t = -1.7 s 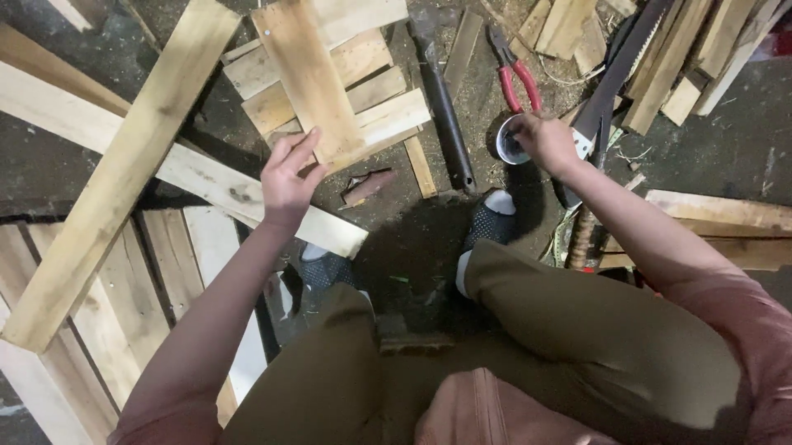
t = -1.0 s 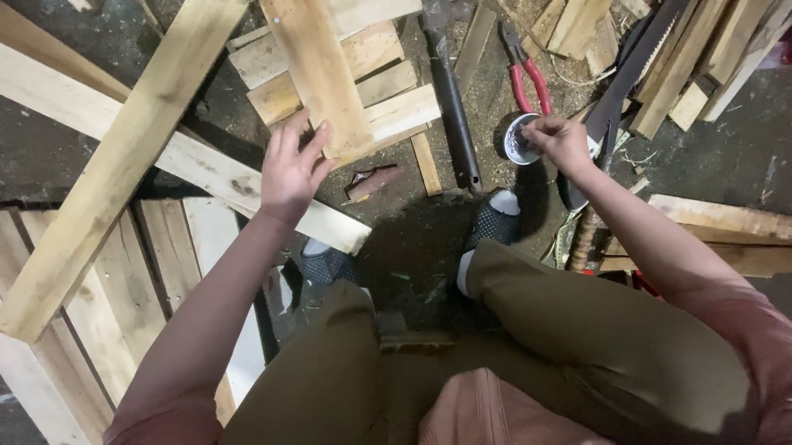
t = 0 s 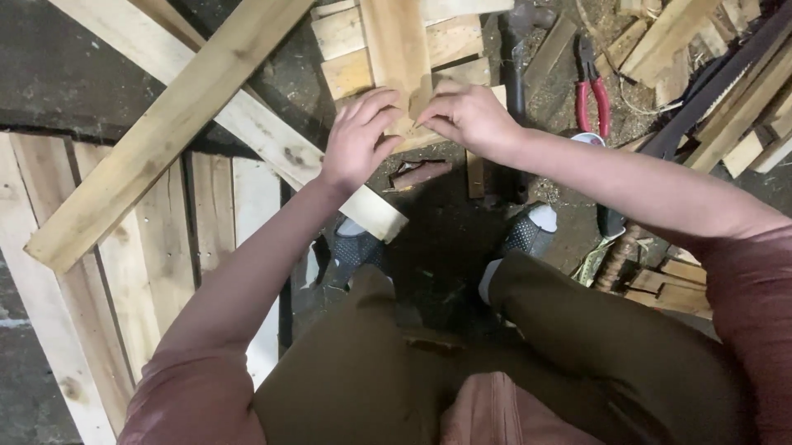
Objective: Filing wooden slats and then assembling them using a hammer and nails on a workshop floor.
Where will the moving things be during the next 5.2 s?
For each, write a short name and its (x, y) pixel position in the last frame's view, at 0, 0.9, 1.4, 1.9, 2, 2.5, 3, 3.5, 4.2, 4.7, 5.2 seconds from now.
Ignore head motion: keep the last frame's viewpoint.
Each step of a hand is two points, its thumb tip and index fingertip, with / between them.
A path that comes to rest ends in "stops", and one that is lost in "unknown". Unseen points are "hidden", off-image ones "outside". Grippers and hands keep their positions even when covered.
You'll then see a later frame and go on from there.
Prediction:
claw hammer with dark handle: (516, 89) (516, 89) (516, 89) (564, 68) (588, 63) (500, 157) (492, 164) (487, 165) (499, 148) (487, 165) (485, 157)
small metal nail: (416, 125) hidden hidden hidden hidden hidden hidden hidden (398, 127) stops
left hand: (400, 141)/(401, 113) (410, 143)/(401, 134) (408, 139)/(406, 136) (407, 137)/(405, 134) (407, 134)/(404, 133) (407, 135)/(402, 133) (405, 133)/(399, 136) (405, 136)/(398, 137) (402, 139)/(403, 130) (401, 137)/(399, 132) (407, 137)/(397, 135)
right hand: (430, 127)/(421, 122) (396, 132)/(405, 137) (513, 99)/(534, 66) (566, 93)/(565, 80) (586, 93)/(580, 71) (487, 175)/(492, 166) (483, 174)/(475, 147) (479, 177)/(488, 165) (488, 161)/(491, 152) (482, 176)/(483, 161) (473, 169)/(482, 153)

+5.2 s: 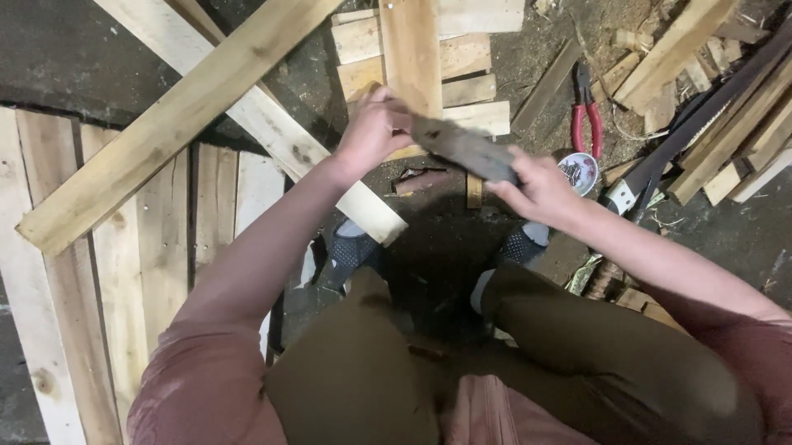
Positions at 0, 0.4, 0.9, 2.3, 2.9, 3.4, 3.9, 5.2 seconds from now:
claw hammer with dark handle: (500, 168) (506, 160) (499, 160) (479, 163) (495, 161) (512, 134) (526, 159) (509, 174)
left hand: (419, 144)/(410, 142) (415, 143)/(415, 139) (416, 137)/(420, 131) (391, 129)/(408, 102) (396, 127)/(406, 105) (393, 126)/(410, 106) (421, 150)/(412, 141) (396, 133)/(398, 85)
right hand: (482, 180)/(491, 165) (495, 174)/(486, 143) (489, 169)/(489, 155) (470, 173)/(487, 159) (485, 169)/(496, 156) (509, 143)/(509, 151) (518, 152)/(521, 167) (502, 185)/(493, 144)

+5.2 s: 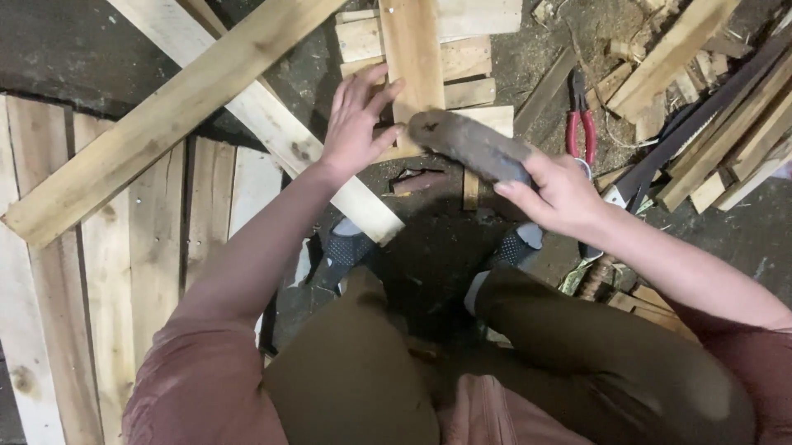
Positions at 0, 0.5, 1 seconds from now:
right hand: (503, 182)/(494, 141) (496, 175)/(505, 171) (500, 184)/(501, 175)

